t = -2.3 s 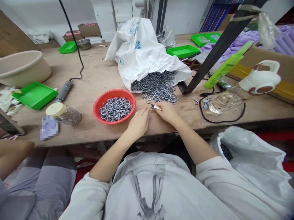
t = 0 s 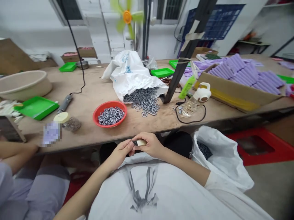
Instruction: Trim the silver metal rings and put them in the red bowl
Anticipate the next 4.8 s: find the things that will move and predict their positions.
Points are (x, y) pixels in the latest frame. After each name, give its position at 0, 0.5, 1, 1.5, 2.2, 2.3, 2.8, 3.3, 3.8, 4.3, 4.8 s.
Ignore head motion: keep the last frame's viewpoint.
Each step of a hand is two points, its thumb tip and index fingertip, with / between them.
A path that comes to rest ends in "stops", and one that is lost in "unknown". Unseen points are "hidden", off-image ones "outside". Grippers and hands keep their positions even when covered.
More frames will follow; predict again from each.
small trimming knife with pale handle: (140, 143) (152, 143) (149, 119) (142, 114) (138, 109) (139, 107) (142, 111) (140, 114) (142, 113) (146, 111) (143, 111)
silver metal ring: (140, 136) (146, 142) (147, 117) (141, 110) (137, 114) (136, 118) hidden hidden hidden hidden hidden
left hand: (136, 142)/(133, 151) (148, 143)/(145, 150) (148, 112)/(145, 121) (142, 104)/(140, 115) (137, 110)/(138, 117) (136, 112)/(139, 114) (138, 107)/(139, 117) (137, 107)/(137, 117) (137, 108)/(137, 119) (138, 111)/(139, 122) (138, 109)/(139, 117)
right hand: (132, 149)/(133, 141) (146, 147)/(146, 144) (148, 118)/(148, 121) (139, 115)/(144, 117) (137, 109)/(138, 110) (137, 108)/(139, 110) (139, 111)/(139, 113) (138, 113)/(141, 117) (140, 112)/(146, 117) (142, 112)/(146, 114) (137, 110)/(141, 115)

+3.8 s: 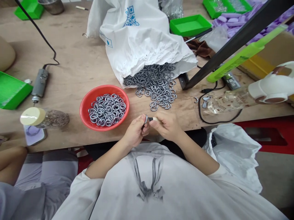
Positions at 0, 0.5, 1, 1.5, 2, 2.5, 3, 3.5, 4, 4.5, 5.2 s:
small trimming knife with pale handle: (153, 119) (157, 106) (154, 114) (150, 120) (159, 107) (154, 102) (153, 117) (149, 122) (151, 113) (159, 108) (154, 124)
silver metal ring: (154, 106) (152, 106) (148, 114) (146, 115) (152, 125) (141, 123) hidden hidden hidden hidden hidden
silver metal ring: hidden hidden hidden hidden hidden (150, 106) (146, 115) (147, 118) (147, 119) (143, 124) hidden
silver metal ring: hidden hidden hidden hidden hidden hidden hidden (156, 107) (156, 107) (152, 111) (149, 121)
left hand: (146, 114)/(144, 126) (148, 120)/(147, 131) (147, 113)/(147, 118) (147, 112)/(143, 122) (151, 119)/(147, 129) (145, 116)/(146, 117) (144, 112)/(147, 122) (147, 114)/(145, 126) (148, 116)/(145, 128) (147, 116)/(147, 118) (149, 119)/(146, 126)
right hand: (151, 120)/(159, 124) (152, 108)/(156, 110) (146, 114)/(150, 118) (146, 123)/(151, 125) (155, 109)/(161, 118) (149, 103)/(149, 105) (145, 119)/(145, 115) (145, 124)/(151, 127) (151, 112)/(155, 120) (150, 110)/(152, 113) (151, 126)/(157, 130)

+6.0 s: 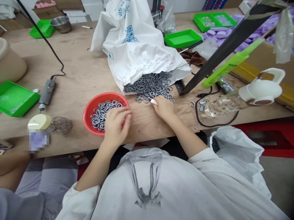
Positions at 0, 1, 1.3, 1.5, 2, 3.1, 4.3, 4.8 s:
small trimming knife with pale handle: (153, 101) (154, 116) (156, 115) (149, 122) (149, 124) (152, 91) (156, 110) (161, 111)
left hand: (131, 117)/(132, 113) (147, 115)/(144, 124) (148, 117)/(145, 124) (147, 116)/(143, 124) (148, 117)/(143, 125) (114, 113)/(114, 110) (145, 110)/(144, 103) (150, 112)/(151, 109)
right hand: (152, 103)/(154, 103) (148, 117)/(150, 120) (148, 118)/(153, 121) (146, 124)/(150, 126) (145, 127)/(152, 130) (146, 94)/(151, 87) (152, 111)/(150, 108) (153, 112)/(155, 114)

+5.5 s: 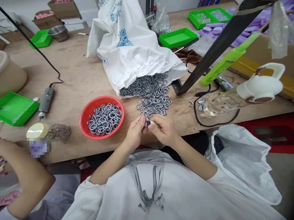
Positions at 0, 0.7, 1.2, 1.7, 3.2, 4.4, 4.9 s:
small trimming knife with pale handle: (151, 123) (145, 119) (147, 117) (145, 123) (146, 123) (143, 118) (149, 122)
silver metal ring: (146, 120) (117, 113) hidden hidden hidden hidden hidden
silver metal ring: hidden hidden hidden hidden (140, 122) (131, 129) hidden
left hand: (145, 117)/(145, 127) (116, 114)/(118, 113) (139, 123)/(139, 126) (139, 118)/(137, 129) (140, 122)/(142, 126) (133, 128)/(136, 127) (144, 123)/(143, 130)
right hand: (148, 124)/(150, 127) (141, 123)/(143, 118) (138, 118)/(142, 119) (141, 124)/(145, 126) (139, 126)/(138, 120) (143, 120)/(143, 120) (140, 124)/(141, 121)

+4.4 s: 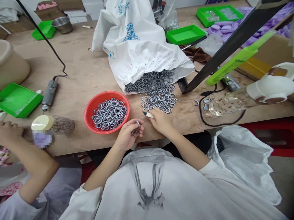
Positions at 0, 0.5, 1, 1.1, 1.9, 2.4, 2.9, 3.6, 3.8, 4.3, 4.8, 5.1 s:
small trimming knife with pale handle: (148, 115) (156, 118) (149, 122) (150, 122) (145, 113) (153, 115) (152, 126) (143, 104) (146, 101) (153, 118) (151, 123) (150, 114)
silver metal ring: hidden (150, 120) (147, 119) (147, 119) (140, 126) hidden hidden hidden hidden hidden hidden hidden
silver metal ring: hidden hidden hidden hidden hidden (148, 124) (149, 123) (144, 133) (137, 129) hidden hidden hidden
silver metal ring: hidden hidden hidden hidden hidden hidden hidden hidden (145, 105) (148, 120) (148, 121) (151, 131)
left hand: (141, 123)/(142, 123) (152, 119)/(149, 126) (149, 117)/(145, 124) (149, 117)/(145, 124) (143, 125)/(144, 128) (149, 122)/(151, 130) (151, 124)/(145, 130) (146, 129)/(148, 127) (141, 122)/(142, 125) (149, 117)/(148, 125) (148, 118)/(146, 126) (150, 124)/(148, 135)
right hand: (148, 116)/(148, 116) (147, 120)/(147, 117) (147, 125)/(153, 128) (146, 125)/(154, 128) (144, 114)/(147, 112) (147, 119)/(148, 120) (149, 128)/(153, 131) (142, 106)/(144, 102) (144, 104)/(146, 104) (145, 118)/(150, 119) (147, 126)/(153, 131) (148, 117)/(156, 124)

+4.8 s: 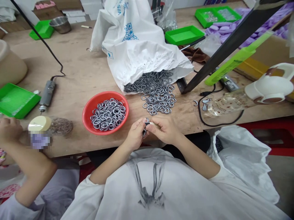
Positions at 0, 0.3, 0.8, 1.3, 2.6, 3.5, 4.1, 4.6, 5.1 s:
small trimming knife with pale handle: (150, 123) (149, 114) (147, 127) (144, 106) (149, 122) (143, 102) (142, 103) (155, 120) (183, 129)
silver metal ring: (147, 122) (150, 131) (144, 124) (122, 112) hidden hidden hidden hidden hidden
silver metal ring: hidden hidden hidden hidden (146, 118) (140, 122) hidden hidden hidden
left hand: (147, 119)/(146, 127) (149, 124)/(147, 136) (143, 121)/(142, 130) (123, 115)/(126, 114) (148, 114)/(143, 125) (146, 125)/(143, 121) (148, 119)/(147, 122) (155, 118)/(148, 122) (186, 133)/(168, 129)
right hand: (146, 127)/(152, 131) (147, 117)/(155, 125) (143, 131)/(152, 134) (142, 110)/(144, 105) (145, 125)/(153, 128) (141, 104)/(144, 102) (143, 104)/(144, 103) (149, 121)/(151, 120) (175, 130)/(172, 123)

